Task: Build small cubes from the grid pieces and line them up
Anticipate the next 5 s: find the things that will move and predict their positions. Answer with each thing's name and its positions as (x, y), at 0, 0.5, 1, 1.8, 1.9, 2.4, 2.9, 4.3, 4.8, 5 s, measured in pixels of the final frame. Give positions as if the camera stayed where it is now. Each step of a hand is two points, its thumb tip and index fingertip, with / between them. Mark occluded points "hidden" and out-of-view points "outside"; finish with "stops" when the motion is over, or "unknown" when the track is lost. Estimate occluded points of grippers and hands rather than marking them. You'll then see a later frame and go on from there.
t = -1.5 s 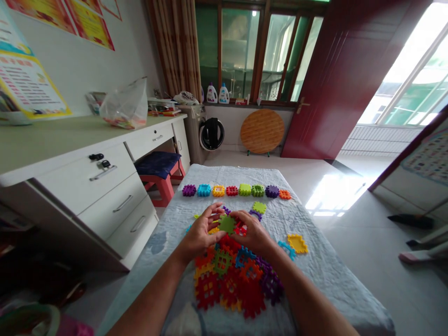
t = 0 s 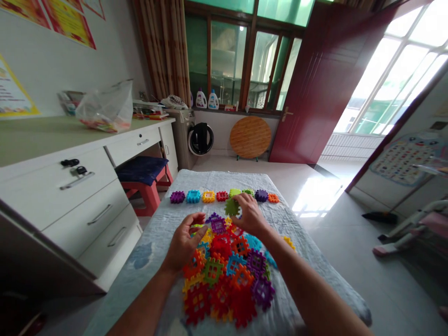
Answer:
olive green solid square piece: (232, 207) (247, 193) stops
lime green square piece: (249, 212) (249, 212) (249, 212) (249, 212) (249, 212) (250, 212) (239, 191) (235, 192) stops
purple window grid piece: (218, 225) (218, 225) (218, 225) (218, 225) (218, 225) (218, 225) (218, 225) (218, 225) (228, 216) (228, 220)
left hand: (206, 226)/(204, 216) (194, 221)/(192, 216) (194, 222)/(193, 216) (194, 223)/(193, 218) (194, 224)/(193, 219) (191, 221)/(190, 217) (190, 220)/(188, 217) (186, 223)/(187, 218) stops
right hand: (233, 217)/(231, 200) (250, 198)/(248, 189) (249, 202)/(244, 191) (253, 210)/(251, 202) (252, 215)/(250, 207) (251, 217)/(250, 209) (242, 196)/(238, 186) (223, 231)/(217, 226) (232, 216)/(229, 207) (232, 218)/(232, 212)

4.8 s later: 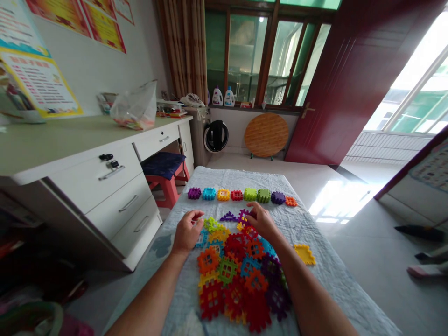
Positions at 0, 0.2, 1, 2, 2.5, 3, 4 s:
purple window grid piece: (244, 217) (243, 220) (228, 228) (186, 195) (194, 189) stops
left hand: (202, 219)/(203, 214) (202, 218)/(203, 214) (228, 239)/(229, 217) (191, 200)/(188, 187) (188, 194)/(197, 185) (190, 199)/(200, 187) (211, 210)/(211, 197)
right hand: (247, 217)/(244, 207) (246, 218)/(246, 212) (231, 239)/(228, 216) (263, 229)/(258, 219) (263, 228)/(257, 219) (263, 232)/(257, 219) (265, 231)/(259, 216)

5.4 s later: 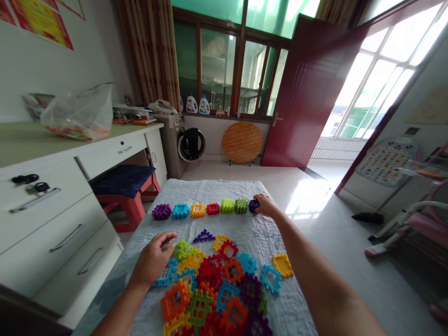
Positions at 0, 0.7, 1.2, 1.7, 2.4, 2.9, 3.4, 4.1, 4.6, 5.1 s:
red square frame piece: (228, 250) (228, 250) (230, 244) (239, 236) (239, 236) (239, 236) (239, 236) (247, 224) (253, 230) (239, 231)
right hand: (257, 210)/(253, 198) (245, 244)/(241, 237) (236, 241)/(231, 237) (250, 239)/(245, 234) (260, 231)/(257, 227) (259, 225)/(256, 223) (253, 222)/(249, 218) (249, 223)/(245, 215) (253, 238)/(251, 223) (237, 240)/(236, 225)

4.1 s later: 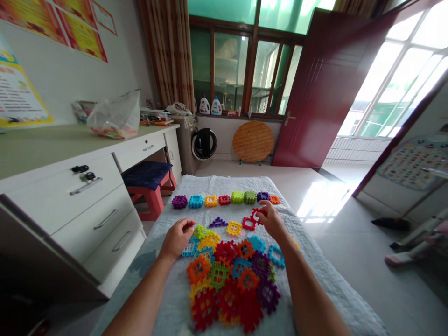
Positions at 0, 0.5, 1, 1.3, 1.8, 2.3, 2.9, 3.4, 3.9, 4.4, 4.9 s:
red square frame piece: (257, 216) (262, 223) (249, 222) (249, 223) (234, 200) (223, 199) stops
red square frame piece: (249, 224) (249, 224) (249, 224) (249, 224) (234, 201) (223, 201) hidden hidden hidden hidden hidden
yellow window grid piece: (209, 243) (209, 243) (209, 243) (209, 243) (209, 243) (209, 243) (209, 243) (209, 243) (209, 243) (210, 243) (238, 215)
right hand: (259, 215)/(255, 208) (263, 230)/(261, 217) (247, 230)/(246, 217) (249, 230)/(248, 215) (234, 207)/(231, 193) (227, 204)/(222, 191) (242, 229)/(239, 221) (240, 223)/(238, 226) (249, 218)/(245, 215) (213, 250)/(204, 241) (244, 217)/(240, 214)

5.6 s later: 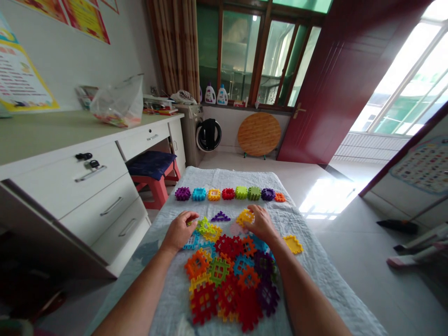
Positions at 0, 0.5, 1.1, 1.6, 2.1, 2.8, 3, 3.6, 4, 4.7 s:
yellow window grid piece: (245, 219) (242, 221) (213, 194) hidden hidden hidden hidden hidden hidden hidden
yellow window grid piece: (246, 217) (243, 218) (213, 191) stops
left hand: (196, 221)/(198, 217) (196, 220)/(198, 217) (195, 221)/(199, 216) (193, 219)/(197, 214) (187, 251)/(196, 233) (187, 229)/(189, 224) (180, 221)/(188, 216) (187, 228)/(194, 225) (202, 234)/(213, 225) (212, 243)/(219, 232)
right hand: (245, 224)/(247, 210) (242, 226)/(244, 213) (217, 196)/(214, 182) (217, 197)/(216, 179) (262, 225)/(259, 216) (254, 229)/(250, 225) stops

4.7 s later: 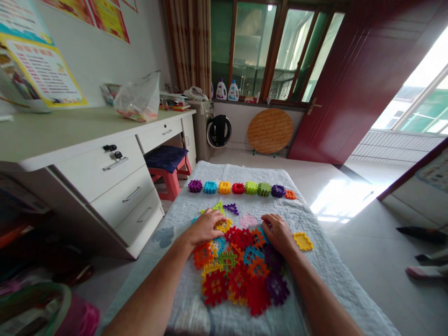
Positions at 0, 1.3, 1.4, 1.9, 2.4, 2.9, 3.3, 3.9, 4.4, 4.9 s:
yellow window grid piece: (224, 225) (227, 219) (228, 217) (229, 217) (233, 216) (227, 184) stops
orange window grid piece: (205, 254) (204, 256) (204, 256) (204, 256) (204, 256) (204, 256) (204, 256) (204, 256) (204, 232) (204, 225)
left hand: (223, 233)/(229, 223) (225, 230)/(226, 214) (226, 229)/(226, 213) (229, 219)/(226, 214) (231, 223)/(228, 214) (225, 190)/(228, 180) (222, 191)/(226, 183) (235, 240)/(240, 216) (240, 269)/(242, 235) (271, 321)/(276, 257)
right hand: (265, 223)/(260, 221) (266, 223)/(260, 221) (265, 223)/(260, 221) (266, 223)/(260, 221) (267, 224)/(261, 222) (267, 224)/(261, 222) (266, 224)/(261, 222) (258, 237)/(258, 221) (254, 232)/(256, 217) (266, 219)/(263, 214)

